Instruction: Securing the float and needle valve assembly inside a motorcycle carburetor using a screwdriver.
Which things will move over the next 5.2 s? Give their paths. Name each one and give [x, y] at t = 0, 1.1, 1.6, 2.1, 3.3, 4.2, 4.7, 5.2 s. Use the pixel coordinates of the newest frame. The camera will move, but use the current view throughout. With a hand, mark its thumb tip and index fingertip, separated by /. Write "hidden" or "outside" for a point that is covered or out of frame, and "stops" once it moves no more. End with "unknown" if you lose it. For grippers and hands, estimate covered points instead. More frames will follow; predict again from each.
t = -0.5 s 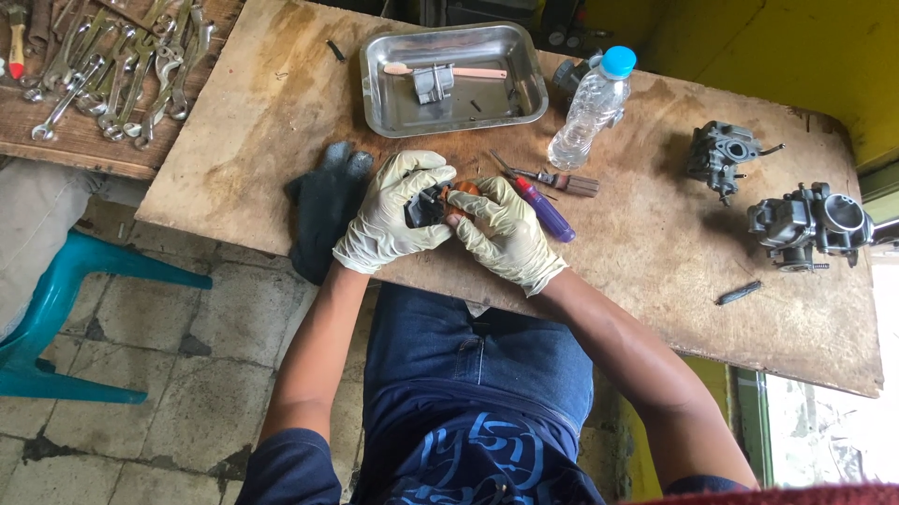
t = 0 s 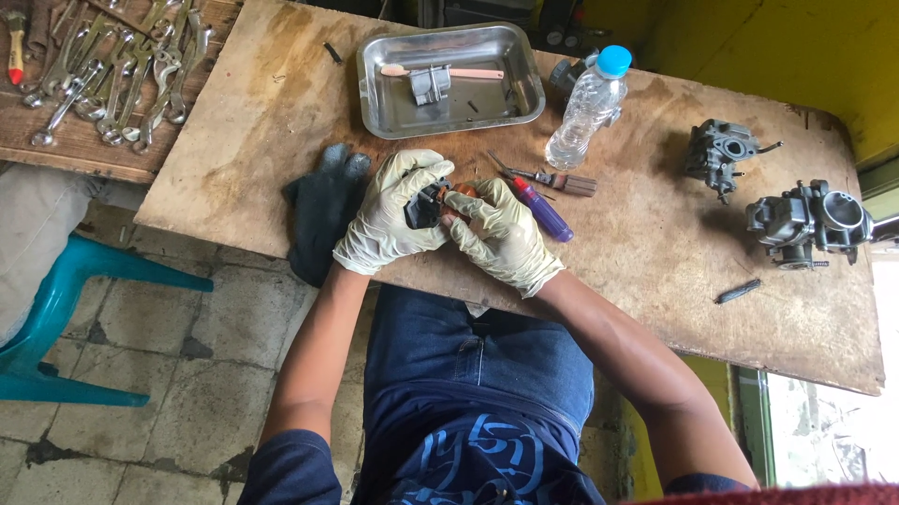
left hand: [460, 221]/[454, 165] [455, 210]/[449, 143] [445, 213]/[451, 147] [447, 223]/[451, 167] [452, 221]/[448, 177] stops
right hand: [450, 215]/[449, 195] [452, 205]/[458, 187] [444, 213]/[456, 183] [433, 218]/[457, 179] [427, 226]/[453, 175] [514, 170]/[507, 163] [485, 181]/[491, 177] [471, 176]/[470, 171]

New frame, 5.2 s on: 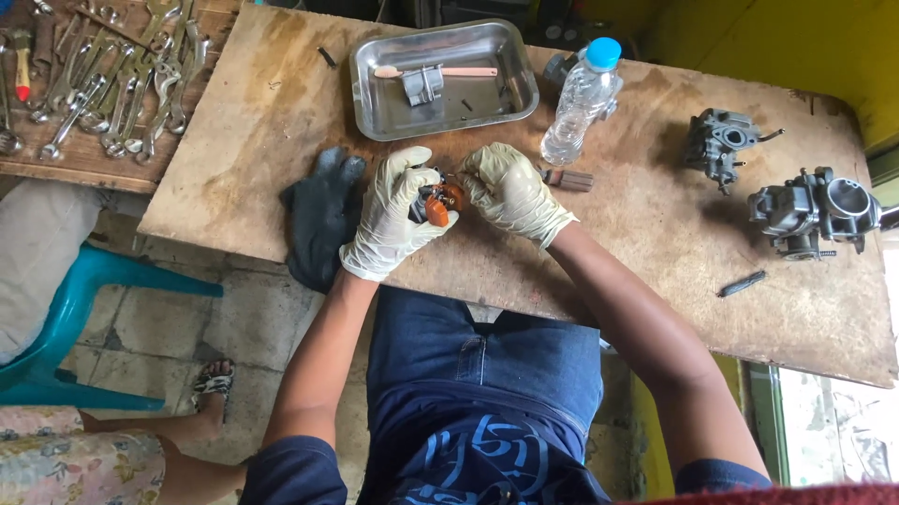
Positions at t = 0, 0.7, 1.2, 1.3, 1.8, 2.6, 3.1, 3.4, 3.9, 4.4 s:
right hand: [463, 177]/[461, 172] [458, 172]/[461, 176] [453, 162]/[454, 174] [454, 162]/[455, 174] [451, 173]/[449, 166] stops

